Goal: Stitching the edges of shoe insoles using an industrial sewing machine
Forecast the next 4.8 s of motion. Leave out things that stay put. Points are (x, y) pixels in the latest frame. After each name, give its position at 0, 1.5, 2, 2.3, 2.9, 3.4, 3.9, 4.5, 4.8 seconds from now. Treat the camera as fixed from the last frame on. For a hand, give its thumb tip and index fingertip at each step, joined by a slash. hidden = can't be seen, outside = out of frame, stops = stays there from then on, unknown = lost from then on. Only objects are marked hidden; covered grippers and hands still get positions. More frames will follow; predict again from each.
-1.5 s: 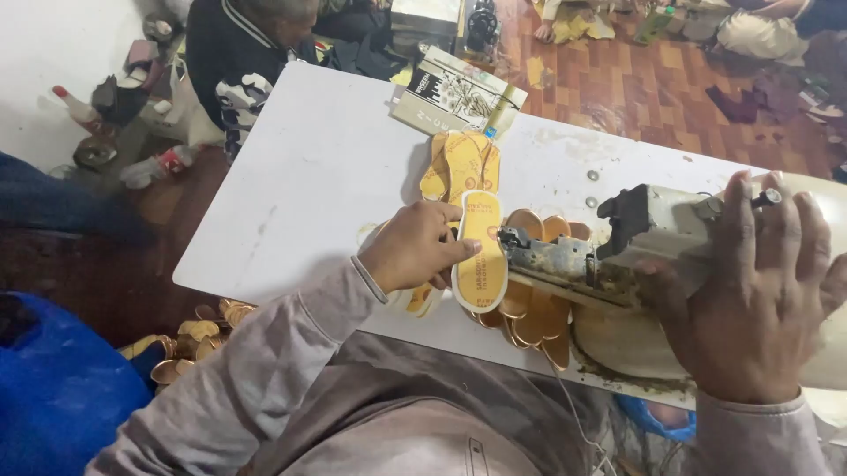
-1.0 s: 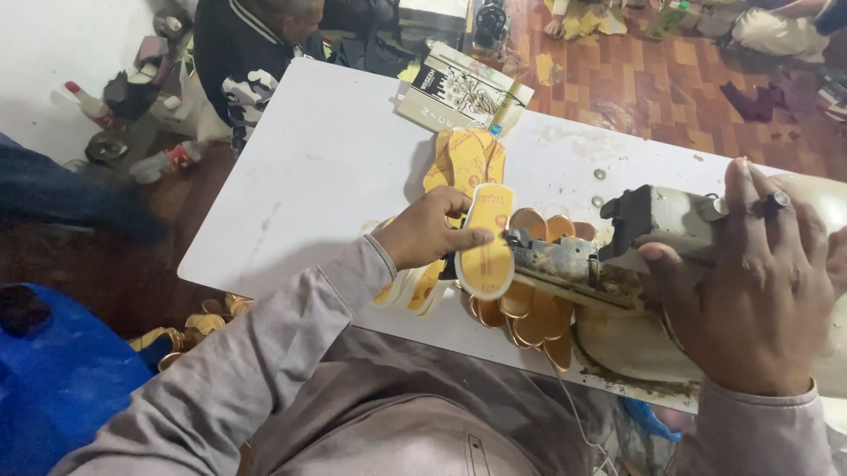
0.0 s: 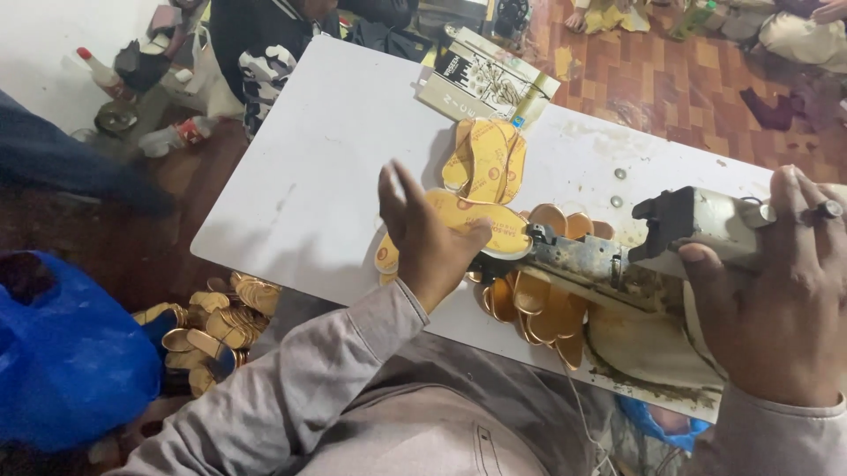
yellow insole with white edging: (476, 223) (507, 201) (469, 215) (495, 219) (507, 235) (514, 253) (500, 209) (546, 310) (559, 337)
left hand: (486, 225)/(396, 163) (511, 196)/(503, 190) (487, 219)/(476, 209) (489, 216)/(492, 165) (515, 227)/(514, 219) (516, 257)/(484, 241) (487, 193)/(501, 208) (555, 320)/(561, 299) (567, 326)/(585, 312)
right hand: (687, 243)/(787, 172) (686, 242)/(777, 174) (689, 243)/(778, 175) (688, 245)/(780, 179) (688, 246)/(778, 180) (684, 245)/(777, 180) (834, 315)/(846, 284) (551, 334)/(567, 315) (598, 357)/(595, 351)

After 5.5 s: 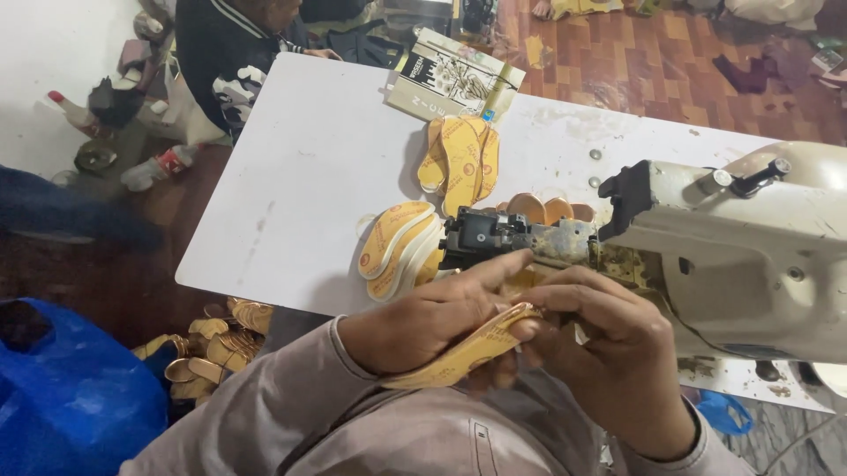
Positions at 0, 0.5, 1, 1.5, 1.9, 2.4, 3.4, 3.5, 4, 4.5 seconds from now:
yellow insole with white edging: (466, 352) (517, 309) (526, 313) (526, 313) (520, 313) (523, 318) (550, 317) (552, 319) (539, 314) (622, 381)
left hand: (509, 300)/(528, 250) (535, 304)/(541, 270) (548, 305)/(555, 275) (530, 285)/(539, 269) (509, 270)/(521, 278) (507, 280)/(527, 274) (551, 325)/(551, 308) (552, 322)/(548, 302) (539, 319)/(553, 287) (664, 371)/(656, 372)
right hand: (515, 323)/(523, 308) (557, 312)/(561, 298) (563, 314)/(557, 304) (576, 303)/(552, 293) (559, 308)/(551, 312) (558, 311)/(550, 318) (559, 315)/(565, 311) (565, 314)/(566, 311) (562, 318)/(559, 304) (675, 363)/(651, 346)

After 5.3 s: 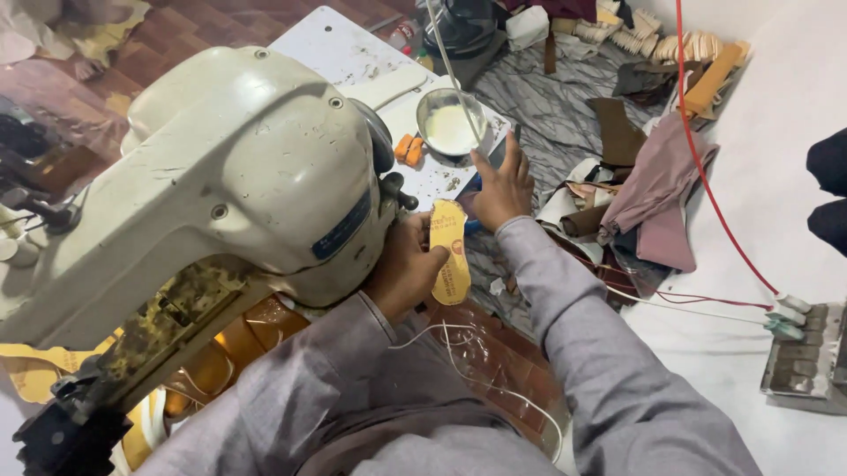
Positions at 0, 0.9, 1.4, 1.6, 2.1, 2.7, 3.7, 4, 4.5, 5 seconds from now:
yellow insole with white edging: (450, 251) (484, 242) (501, 261) (508, 265) (506, 249) (506, 252) (499, 259) (503, 257) (505, 260) (508, 232)
left hand: (446, 248)/(446, 217) (478, 226)/(478, 203) (506, 237)/(509, 215) (517, 242)/(520, 217) (509, 242)/(508, 192) (507, 245)/(505, 194) (501, 266)/(505, 217) (502, 269)/(512, 220) (507, 276)/(513, 224) (487, 268)/(500, 220)
right hand: (489, 193)/(471, 155) (546, 191)/(533, 172) (530, 247)/(543, 207) (540, 236)/(541, 213) (546, 242)/(533, 215) (570, 260)/(555, 210) (546, 268)/(513, 223) (564, 266)/(530, 213) (553, 261)/(526, 201) (528, 293)/(513, 210)

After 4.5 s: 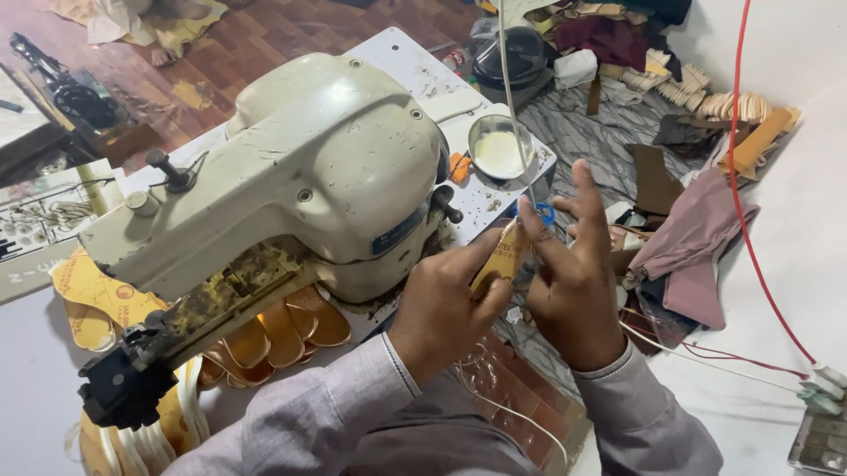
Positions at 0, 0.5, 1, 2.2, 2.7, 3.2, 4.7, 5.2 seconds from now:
yellow insole with white edging: (500, 260) (501, 234) (505, 243) (498, 239) (493, 261) (444, 276) outside outside
yellow insole with white edging: hidden hidden hidden (95, 440) (95, 440) (95, 440) (95, 440) (69, 429)
left hand: (503, 275)/(504, 226) (484, 269)/(492, 223) (497, 267)/(498, 222) (482, 290)/(488, 226) (476, 289)/(490, 230) (442, 306)/(443, 242) outside (80, 427)/(31, 432)
right hand: (545, 259)/(515, 203) (524, 291)/(505, 213) (532, 299)/(513, 233) (531, 266)/(507, 239) (530, 262)/(508, 235) (514, 275)/(488, 260) (183, 465)/outside outside

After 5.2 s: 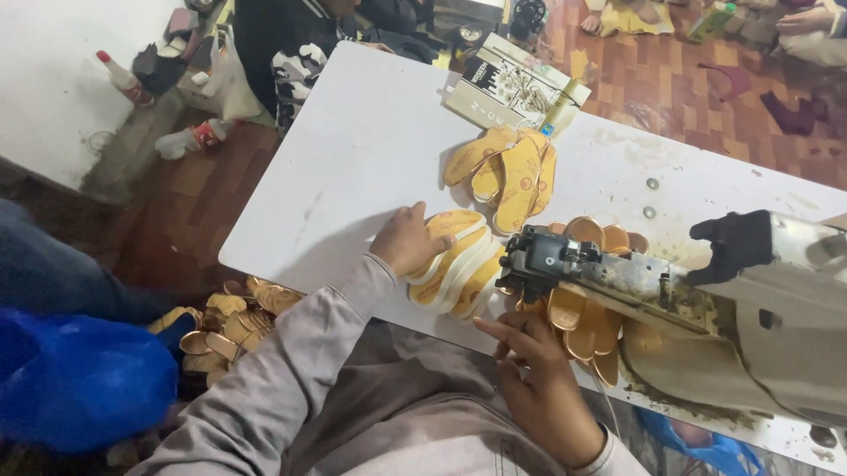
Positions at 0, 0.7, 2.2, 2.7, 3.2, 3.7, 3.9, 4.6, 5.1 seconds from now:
yellow insole with white edging: (447, 231) (425, 254) (540, 264) (564, 266) (561, 256) (556, 216) (544, 210) (539, 239) (547, 259)
left hand: (455, 239)/(422, 206) (419, 235)/(422, 221) (543, 252)/(527, 234) (571, 269)/(529, 245) (571, 253)/(545, 226) (563, 216)/(527, 205) (555, 212)/(519, 202) (536, 240)/(527, 161) (567, 244)/(558, 242)
right hand: (498, 362)/(475, 327) (501, 345)/(470, 295) (736, 302)/outside (749, 279)/(825, 184) (754, 267)/(806, 188) (751, 261)/(805, 191) (751, 262)/(803, 190) (760, 263)/(809, 195) (758, 261)/(804, 199)

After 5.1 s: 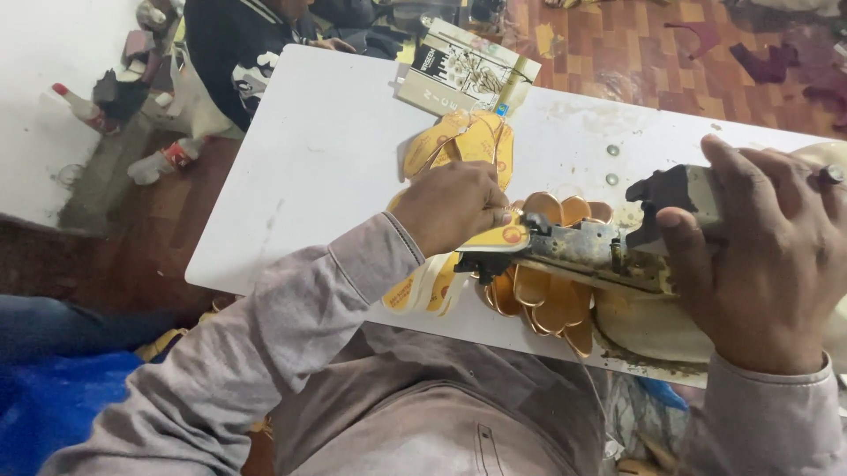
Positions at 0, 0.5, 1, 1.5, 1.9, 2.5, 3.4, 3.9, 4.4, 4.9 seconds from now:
yellow insole with white edging: (492, 234) (496, 275) (496, 231) (469, 206) (455, 213) (490, 227) (492, 214) (324, 198) (314, 223) (314, 223)
yellow insole with white edging: hidden hidden hidden (388, 267) (388, 267) (388, 267) (388, 267) (388, 267) (367, 238) (465, 322)
left hand: (510, 217)/(503, 217) (518, 269)/(469, 250) (503, 218)/(477, 181) (469, 192)/(450, 199) (464, 206)/(445, 198) (510, 215)/(510, 200) (486, 190)/(491, 191) (354, 222)/(332, 190) (408, 251)/(373, 208) (465, 299)/(473, 278)
right hand: (668, 210)/(710, 143) (668, 208)/(715, 143) (666, 204)/(713, 139) (661, 205)/(708, 143) (666, 208)/(712, 142) (657, 208)/(705, 147) (665, 207)/(712, 146) (671, 214)/(708, 151) (662, 216)/(735, 147) (514, 323)/(483, 306)

